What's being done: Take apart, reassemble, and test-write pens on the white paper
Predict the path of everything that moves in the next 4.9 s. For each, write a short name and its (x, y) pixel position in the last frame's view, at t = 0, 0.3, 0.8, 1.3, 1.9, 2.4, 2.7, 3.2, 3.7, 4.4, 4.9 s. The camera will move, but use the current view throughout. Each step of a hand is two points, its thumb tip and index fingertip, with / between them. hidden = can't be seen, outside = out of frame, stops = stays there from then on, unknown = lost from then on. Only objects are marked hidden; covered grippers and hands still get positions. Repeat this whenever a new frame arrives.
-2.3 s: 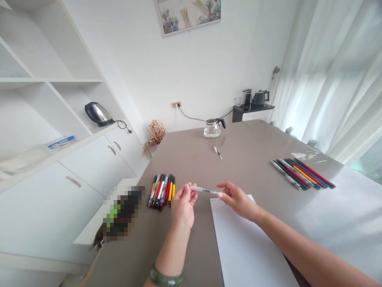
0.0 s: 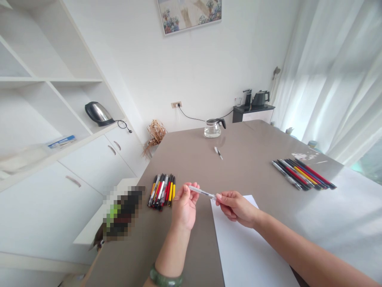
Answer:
silver-white pen: (205, 193) (215, 183) (263, 181) (257, 185) (244, 189) (243, 193) stops
left hand: (188, 186)/(190, 184) (199, 189)/(200, 183) (249, 268)/(254, 234) (254, 271)/(254, 234) (248, 262)/(241, 221) stops
right hand: (219, 195)/(219, 206) (235, 178)/(230, 178) (277, 159)/(270, 168) (258, 167)/(253, 170) (232, 192)/(231, 191) (233, 196)/(229, 199) stops

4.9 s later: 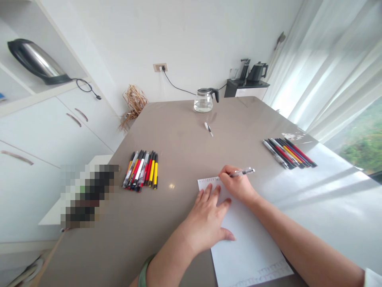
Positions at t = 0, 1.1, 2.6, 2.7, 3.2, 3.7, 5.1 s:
silver-white pen: (238, 173) (238, 164) (280, 142) (276, 146) (276, 149) (276, 153) (276, 153)
yellow pen with black grip: (152, 170) (152, 170) (152, 170) (152, 170) (152, 170) (152, 170) (203, 166)
right hand: (225, 176)/(221, 180) (226, 165)/(227, 166) (285, 148)/(284, 148) (281, 151)/(280, 151) (282, 159)/(281, 159) (240, 190)/(243, 190) (237, 179)/(236, 184)

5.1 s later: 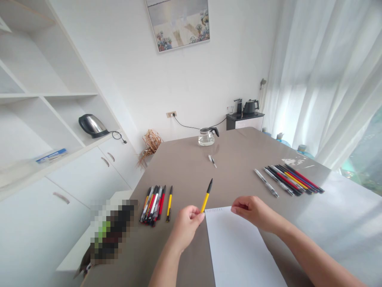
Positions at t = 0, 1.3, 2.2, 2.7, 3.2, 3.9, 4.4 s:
yellow pen with black grip: (207, 198) (215, 206) (210, 210) (209, 208) stops
left hand: (203, 214)/(202, 217) (200, 206)/(200, 198) (196, 205)/(198, 204) (195, 205)/(197, 197) (197, 205)/(199, 202) (194, 204)/(197, 201) (194, 204)/(195, 197)
right hand: (234, 209)/(236, 215) (231, 208)/(233, 219) (225, 213)/(227, 222) (225, 211)/(226, 224) stops

